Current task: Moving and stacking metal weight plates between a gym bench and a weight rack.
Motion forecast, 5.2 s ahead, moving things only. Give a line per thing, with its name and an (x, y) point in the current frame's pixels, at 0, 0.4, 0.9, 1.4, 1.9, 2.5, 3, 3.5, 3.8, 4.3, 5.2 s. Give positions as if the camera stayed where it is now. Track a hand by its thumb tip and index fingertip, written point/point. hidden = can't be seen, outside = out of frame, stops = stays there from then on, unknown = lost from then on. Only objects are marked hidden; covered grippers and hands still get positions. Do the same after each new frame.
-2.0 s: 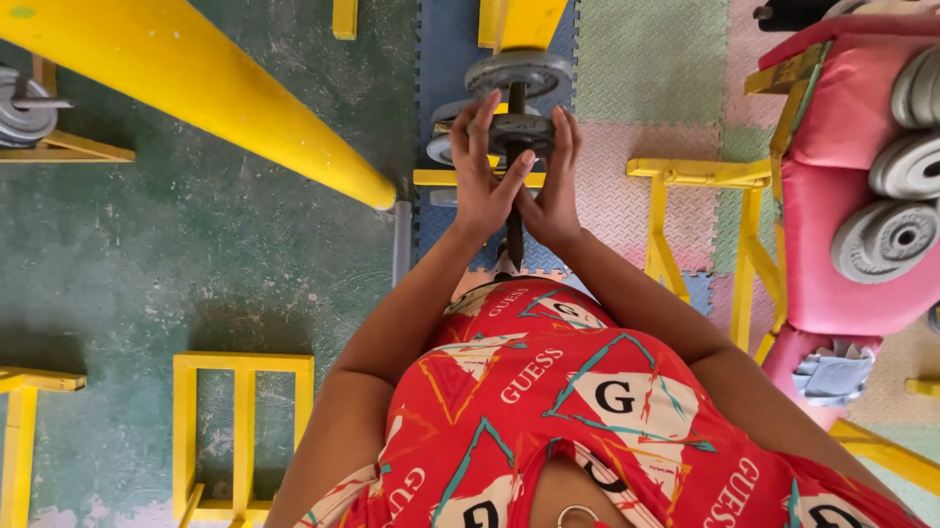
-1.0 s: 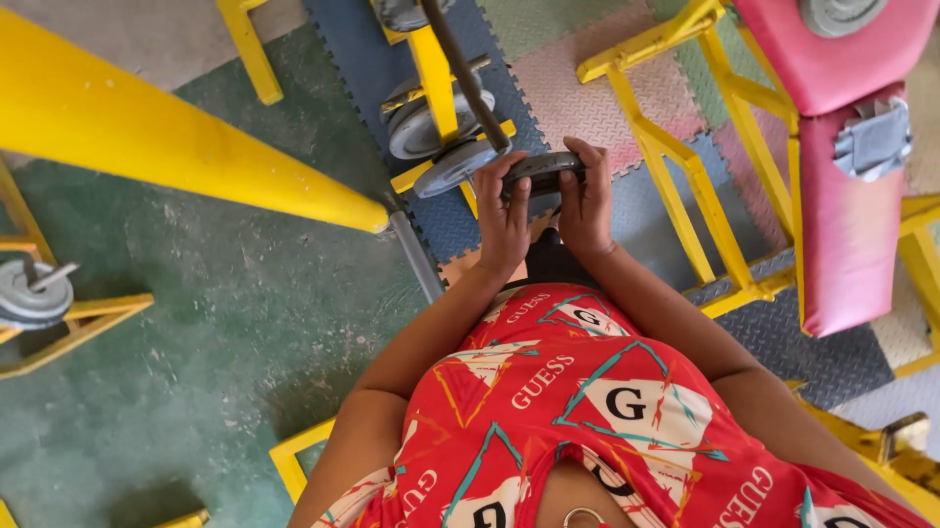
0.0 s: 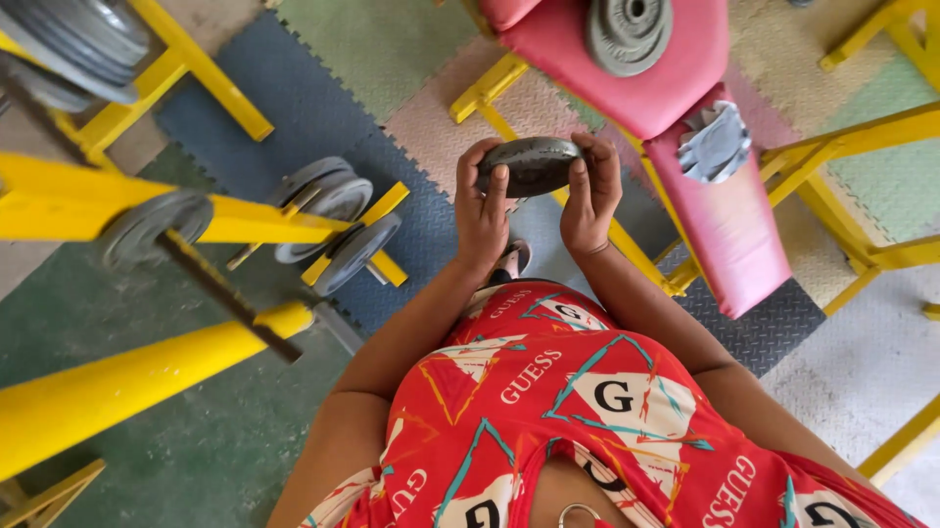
small dark grey weight plate: (529, 169) (610, 84) (599, 57) (587, 22) (570, 51) (576, 62) (578, 66) (592, 87) (596, 68) (618, 63) (663, 52)
small blue-grey weight plate: (527, 153) (586, 100) (583, 85) (572, 68) (562, 93) (566, 97) (564, 85) (555, 52) (542, 33) (536, 39) (575, 77)
left hand: (501, 168)/(496, 145) (553, 111)/(550, 91) (552, 92)/(545, 77) (539, 89)/(530, 68) (536, 126)/(520, 119) (562, 142)/(522, 102) (561, 144)/(523, 98) (563, 139)/(550, 66) (538, 82)/(578, 24) (530, 72)/(570, 28) (552, 116)/(598, 71)
right hand: (578, 162)/(578, 141) (606, 123)/(625, 96) (606, 101)/(622, 85) (591, 74)/(601, 46) (576, 88)/(580, 58) (576, 91)/(586, 56) (577, 121)/(615, 78) (553, 155)/(576, 93) (536, 145)/(576, 74) (551, 133)/(597, 64) (587, 88)/(653, 63)

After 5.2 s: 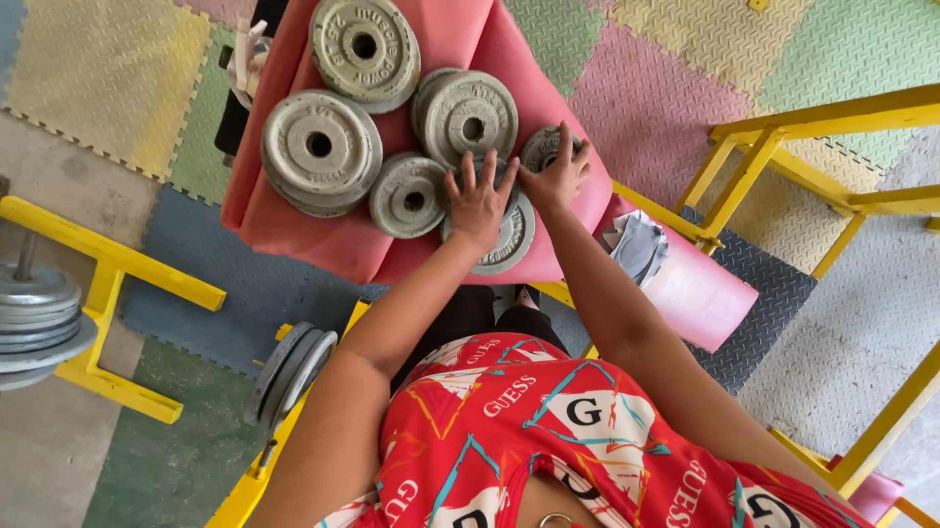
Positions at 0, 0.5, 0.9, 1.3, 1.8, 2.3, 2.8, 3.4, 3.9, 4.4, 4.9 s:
small dark grey weight plate: (551, 155) (543, 158) (547, 171) (568, 185) stops
small blue-grey weight plate: (489, 188) (490, 198) (496, 212) (506, 216) (553, 229) (572, 230) (571, 227) (567, 233) (557, 355) stops
left hand: (490, 210)/(514, 160) (493, 214)/(506, 158) (495, 216)/(511, 162) (514, 230)/(515, 164) (545, 235)/(560, 188) (571, 239)/(584, 196) (570, 222)/(583, 191) (544, 268)/(537, 219) (502, 290)/(457, 270) (459, 362)/(417, 361) (436, 404)/(395, 408)
right hand: (516, 166)/(566, 122) (535, 167)/(577, 128) (541, 165)/(578, 128) (556, 187)/(578, 169) (566, 221)/(573, 212) (577, 228)/(581, 220) (577, 225)/(578, 212) (556, 240)/(579, 193) (503, 295)/(484, 256) (477, 349)/(441, 321) (453, 401)/(412, 376)

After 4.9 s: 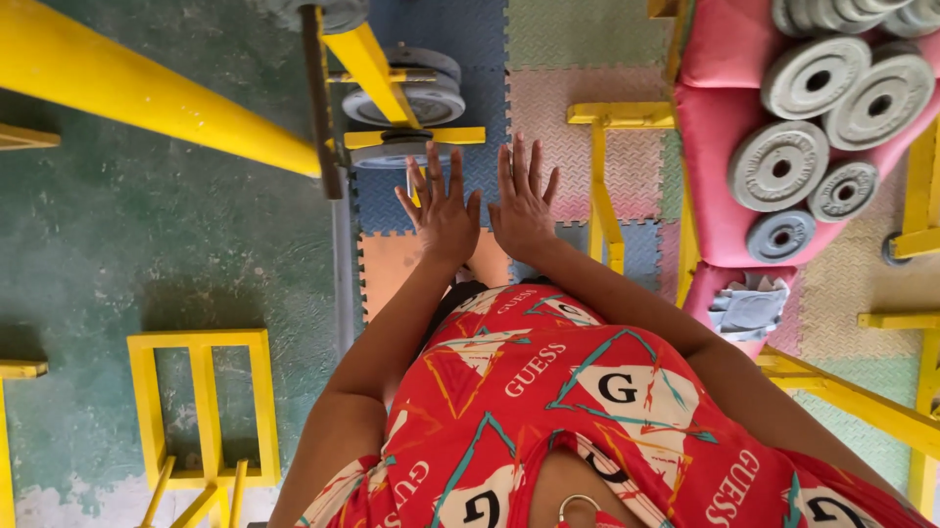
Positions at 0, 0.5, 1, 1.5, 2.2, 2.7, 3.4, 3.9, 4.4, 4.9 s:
medium grey weight plate: (316, 10) (316, 10) (316, 10) (316, 10) outside outside (331, 144) (521, 202) (734, 181) (854, 173)
left hand: (477, 192)/(454, 150) (459, 199)/(433, 159) (454, 179)/(425, 140) (425, 147)/(406, 102) (398, 20)/outside (351, 32)/(341, 0) (378, 180)/(375, 161) (470, 217)/(474, 195) (592, 191)/(601, 172) (678, 180)/(692, 158)
right hand: (491, 207)/(509, 147) (468, 211)/(490, 146) (473, 181)/(487, 108) (481, 140)/(493, 63) (464, 29)/outside (434, 45)/(439, 7) (456, 180)/(458, 159) (544, 226)/(558, 205) (645, 225)/(667, 212) (723, 228)/(749, 218)

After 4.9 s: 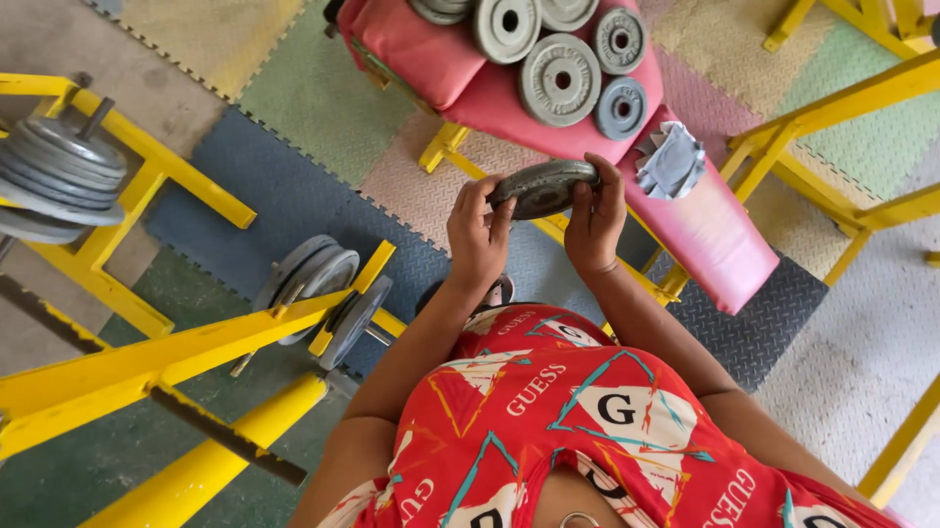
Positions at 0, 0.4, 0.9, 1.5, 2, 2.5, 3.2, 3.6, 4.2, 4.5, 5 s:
medium grey weight plate: (543, 188) (569, 182) (565, 177) (559, 198) (558, 207) (565, 183) (661, 83) stops
left hand: (512, 199)/(503, 177) (530, 191)/(522, 171) (530, 178)/(520, 161) (534, 216)/(505, 197) (548, 233)/(511, 194) (553, 224)/(532, 178) (582, 162)/(549, 125) (552, 133)/(533, 90) (505, 67)/(490, 11) (488, 54)/outside (474, 43)/outside
right hand: (584, 182)/(592, 158) (594, 184)/(602, 164) (583, 175)/(591, 160) (568, 189)/(573, 174) (566, 199)/(574, 182) (553, 211)/(575, 174) (587, 173)/(600, 117) (568, 139)/(574, 75) (512, 78)/(521, 12) (496, 67)/(510, 2) (489, 58)/outside

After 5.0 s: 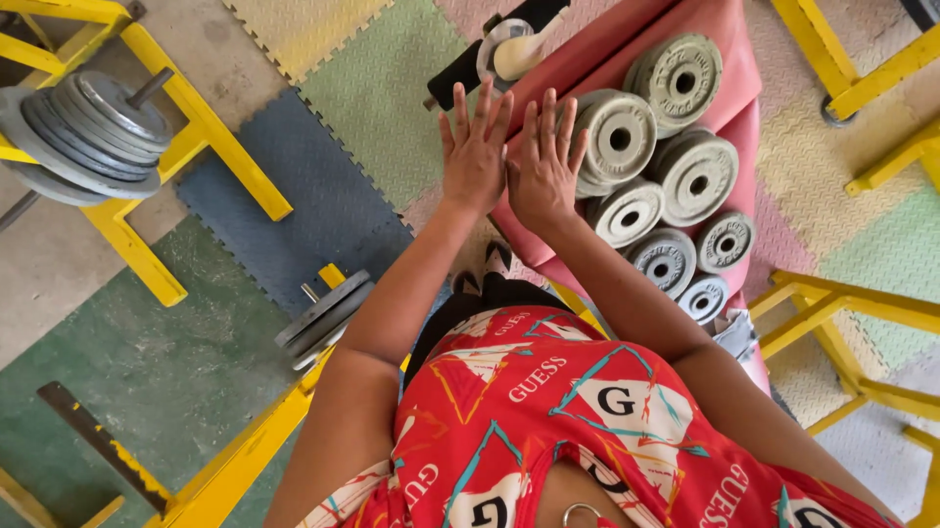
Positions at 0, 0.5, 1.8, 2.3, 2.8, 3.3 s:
spray bottle with white trigger: (511, 53) (511, 53) (511, 53) (511, 53) (428, 197) (436, 186)
left hand: (501, 143)/(508, 93) (504, 155)/(510, 92) (460, 223)/(491, 197) (462, 234)/(491, 205) (420, 206)/(445, 183) (401, 177)/(421, 153)
right hand: (511, 163)/(537, 103) (511, 167)/(539, 110) (451, 250)/(503, 238) (436, 269)/(492, 256) (397, 224)/(442, 213) (378, 191)/(417, 180)

